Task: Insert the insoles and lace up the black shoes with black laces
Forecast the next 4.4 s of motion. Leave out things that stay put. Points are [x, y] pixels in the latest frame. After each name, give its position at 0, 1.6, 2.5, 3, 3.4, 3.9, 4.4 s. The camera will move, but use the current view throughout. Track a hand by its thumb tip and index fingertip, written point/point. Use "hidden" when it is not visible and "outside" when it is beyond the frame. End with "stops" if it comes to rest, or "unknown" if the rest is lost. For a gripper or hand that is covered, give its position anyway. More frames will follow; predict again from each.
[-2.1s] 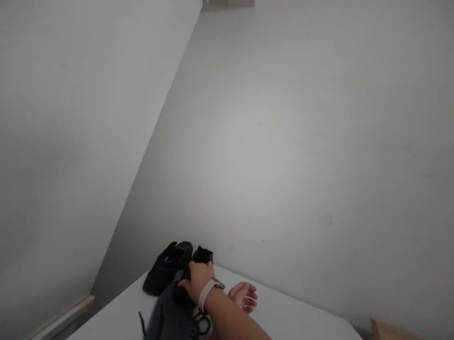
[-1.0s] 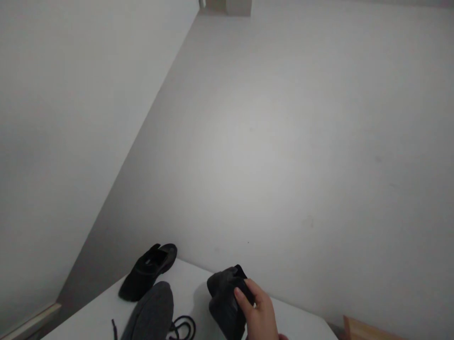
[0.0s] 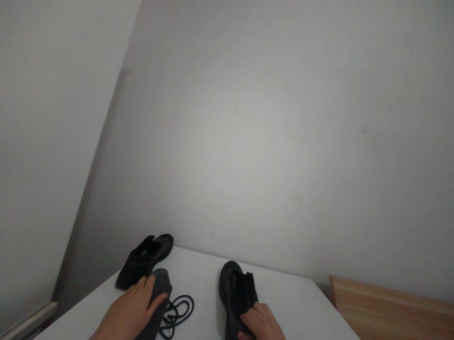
black shoe: [238, 300] hidden [246, 315] [240, 309] stops
gray insole: [154, 304] [246, 267] [250, 297] hidden hidden hidden hidden
right hand: [234, 332]/[243, 329] [256, 292]/[255, 287] [270, 301]/[265, 307] [244, 295]/[242, 296] [251, 294]/[249, 297] [241, 297]/[240, 298] [252, 300]/[249, 300]

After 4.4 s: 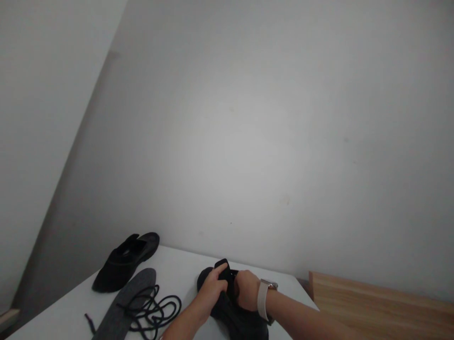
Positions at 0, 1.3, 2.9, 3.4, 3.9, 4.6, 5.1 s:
black shoe: [229, 307] [229, 308] [237, 302] [236, 300] [234, 303] [230, 307] [230, 307]
black shoelace: [150, 310] [150, 310] hidden [144, 313] [164, 284] [217, 254] [218, 278]
left hand: [225, 290]/[227, 265] [224, 288]/[233, 267] [240, 290]/[239, 299] [237, 289]/[239, 295] unknown
right hand: [239, 298]/[236, 297] [245, 323]/[240, 331] unknown

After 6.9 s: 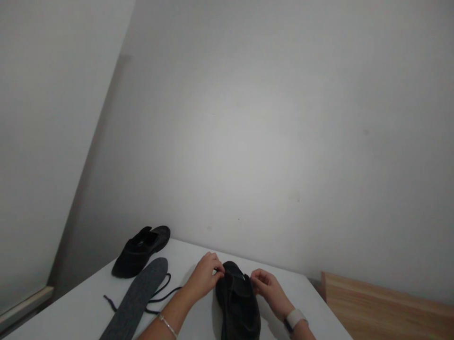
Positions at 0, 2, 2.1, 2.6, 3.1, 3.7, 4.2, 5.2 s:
black shoe: [238, 303] [235, 293] [236, 292] [236, 295] [238, 294] [237, 296] [241, 297] [235, 302]
black shoelace: [250, 282] [224, 275] [224, 275] [229, 273] [241, 256] [253, 245] [253, 239] [258, 240]
left hand: [222, 273]/[225, 276] [222, 277]/[229, 273] [222, 277]/[229, 273] [222, 276]/[229, 275] [219, 278]/[227, 274] [226, 262]/[232, 258] [236, 285]/[242, 275] [266, 224]/[264, 220]

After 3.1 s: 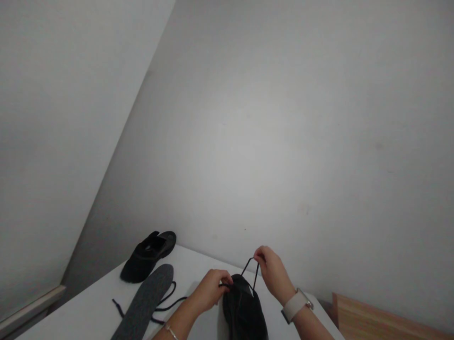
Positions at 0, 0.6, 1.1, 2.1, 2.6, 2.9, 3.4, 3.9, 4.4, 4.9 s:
black shoelace: [248, 269] [266, 260] [267, 255] [271, 255] [268, 273] [263, 297] [236, 292] [235, 292] [233, 297] [251, 307]
left hand: [225, 291]/[233, 287] [233, 275]/[239, 271] [243, 300]/[249, 290] [279, 239]/[276, 235] [245, 204]/[249, 218] [207, 212]/[204, 226] [209, 289]/[226, 285] [226, 292]/[230, 300] [234, 306]/[229, 310] [226, 308]/[228, 314]
right hand: [257, 257]/[254, 260] [295, 225]/[291, 227] [296, 209]/[291, 211] [285, 201]/[282, 202] [326, 216]/[322, 221] [355, 265]/[349, 263] [263, 316]/[263, 319] [257, 319]/[261, 325] [256, 310]/[259, 318] [261, 316]/[263, 322]

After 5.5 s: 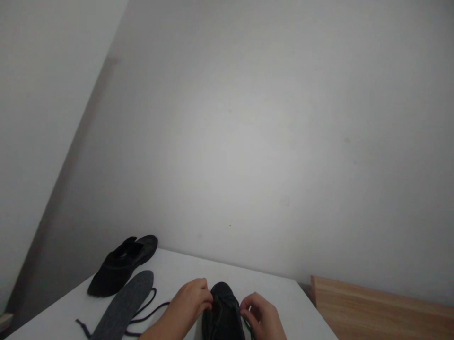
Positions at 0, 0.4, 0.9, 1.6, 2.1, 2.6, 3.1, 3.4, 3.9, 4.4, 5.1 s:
black shoelace: [233, 306] [234, 307] [229, 304] [234, 291] [245, 304] [239, 308] [233, 308] [235, 308] [230, 305] [233, 308] [242, 279]
left hand: [209, 305]/[212, 312] [210, 301]/[216, 307] [209, 313]/[219, 310] [229, 278]/[234, 282] [205, 232]/[204, 238] [215, 293]/[217, 299] [219, 304]/[213, 316] [228, 303]/[217, 322] [217, 298]/[213, 314] [234, 304]/[229, 320] [234, 271]/[236, 286]
right hand: [246, 313]/[242, 314] [239, 310]/[236, 313] [250, 326]/[233, 306] [240, 283]/[236, 285] [298, 246]/[298, 248] [242, 302]/[236, 304] [242, 309]/[244, 319] [241, 311]/[247, 330] [255, 325]/outside [240, 315]/[242, 330] [261, 275]/[250, 279]

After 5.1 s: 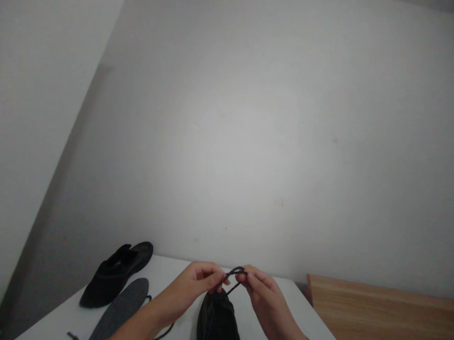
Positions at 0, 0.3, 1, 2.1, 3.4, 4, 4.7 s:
black shoe: [217, 316] [217, 316] [217, 316] [217, 316] [221, 313] [221, 308] [215, 314]
black shoelace: [233, 280] [231, 298] [234, 308] [233, 310] [223, 316] [228, 315] [236, 314]
left hand: [226, 272]/[228, 287] [197, 246]/[201, 242] [198, 280]/[196, 284] [201, 312]/[203, 314] [210, 316]/[218, 312] [212, 307]/[220, 313] [211, 291]/[203, 303]
right hand: [251, 275]/[241, 279] [273, 263]/[267, 256] [254, 297]/[250, 299] [243, 322]/[237, 324] unknown

